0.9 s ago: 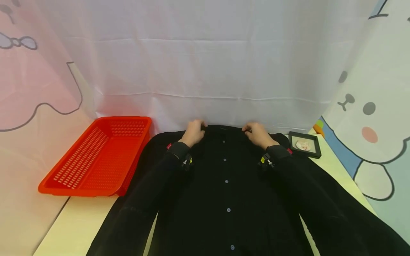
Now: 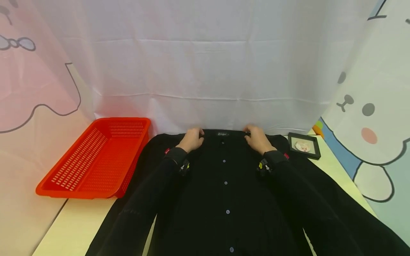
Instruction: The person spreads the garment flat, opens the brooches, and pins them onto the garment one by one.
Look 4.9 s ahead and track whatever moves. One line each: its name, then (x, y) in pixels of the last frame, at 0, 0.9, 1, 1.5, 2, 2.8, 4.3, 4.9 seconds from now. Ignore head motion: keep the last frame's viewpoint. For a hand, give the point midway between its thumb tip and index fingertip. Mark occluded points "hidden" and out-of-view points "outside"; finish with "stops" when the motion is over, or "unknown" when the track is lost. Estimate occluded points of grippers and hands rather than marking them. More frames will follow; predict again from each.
left hand: (203, 136) (203, 190) (204, 202) (197, 229) (195, 223) unknown
right hand: (244, 134) (260, 185) (259, 197) (256, 220) (257, 220) (294, 168) (312, 156) (316, 146)

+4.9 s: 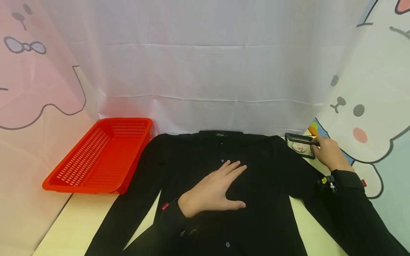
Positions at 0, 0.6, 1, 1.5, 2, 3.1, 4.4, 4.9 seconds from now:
left hand: (245, 186) (236, 191) unknown
right hand: (311, 145) (314, 140) (314, 140) (310, 145) (310, 144) (306, 144) (309, 138) (312, 135)

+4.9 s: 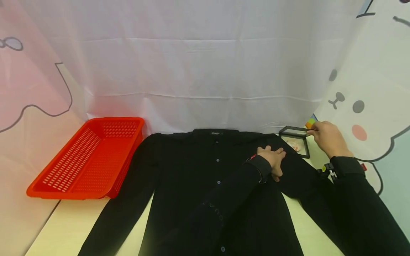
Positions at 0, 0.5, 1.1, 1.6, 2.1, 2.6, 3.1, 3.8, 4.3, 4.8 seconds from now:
round pin brooch: (294, 146) (294, 146) (294, 146) (294, 146) (294, 146) (294, 144) (298, 145) (301, 147) (274, 159) (247, 178)
left hand: (284, 165) (284, 166) (234, 156) (201, 182) (188, 179) unknown
right hand: (310, 132) (313, 128) (301, 140) (291, 142) (293, 143) (294, 140) (298, 141) (302, 140) (274, 152) (247, 170)

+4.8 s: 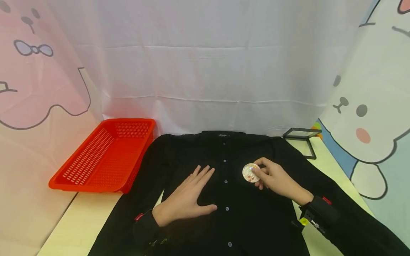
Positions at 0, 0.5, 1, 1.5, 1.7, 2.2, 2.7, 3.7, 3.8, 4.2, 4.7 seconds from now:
round pin brooch: (251, 173) (235, 184) (230, 189) (226, 189) (224, 184) (224, 188) (224, 192) (227, 182) (225, 180) (226, 180) (225, 189)
left hand: (214, 188) (223, 187) (223, 194) (219, 190) (217, 185) (217, 185) (220, 188) (218, 181) stops
right hand: (251, 169) (235, 179) (228, 184) (228, 186) (228, 185) (226, 185) (224, 186) (224, 186) (224, 186) (225, 184) (223, 191)

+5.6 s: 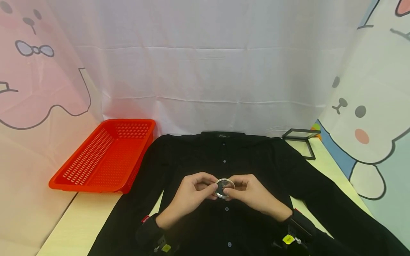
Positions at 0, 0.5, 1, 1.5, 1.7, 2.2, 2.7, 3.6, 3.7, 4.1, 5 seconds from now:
round pin brooch: (224, 188) (222, 184) (224, 190) (220, 192) (219, 192) (218, 191) (215, 195) (213, 195) (211, 191) (199, 173) (190, 153)
left hand: (217, 185) (214, 184) (216, 185) (220, 189) (220, 191) (216, 189) (219, 199) (220, 194) (218, 191) (204, 173) (192, 155)
right hand: (223, 191) (225, 188) (224, 190) (218, 194) (217, 195) (221, 193) (217, 197) (214, 193) (214, 189) (210, 172) (197, 155)

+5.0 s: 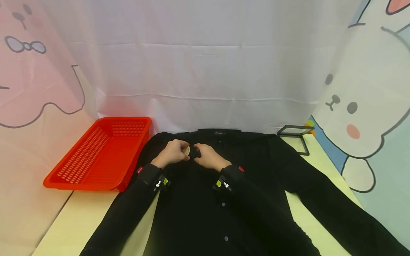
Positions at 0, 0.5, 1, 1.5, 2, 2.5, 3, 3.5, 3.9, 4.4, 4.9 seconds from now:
round pin brooch: (186, 151) (189, 153) stops
left hand: (189, 152) (191, 155) stops
right hand: (193, 152) (193, 158) (194, 160) (195, 159) (195, 160) (194, 161) (195, 161) (194, 161) stops

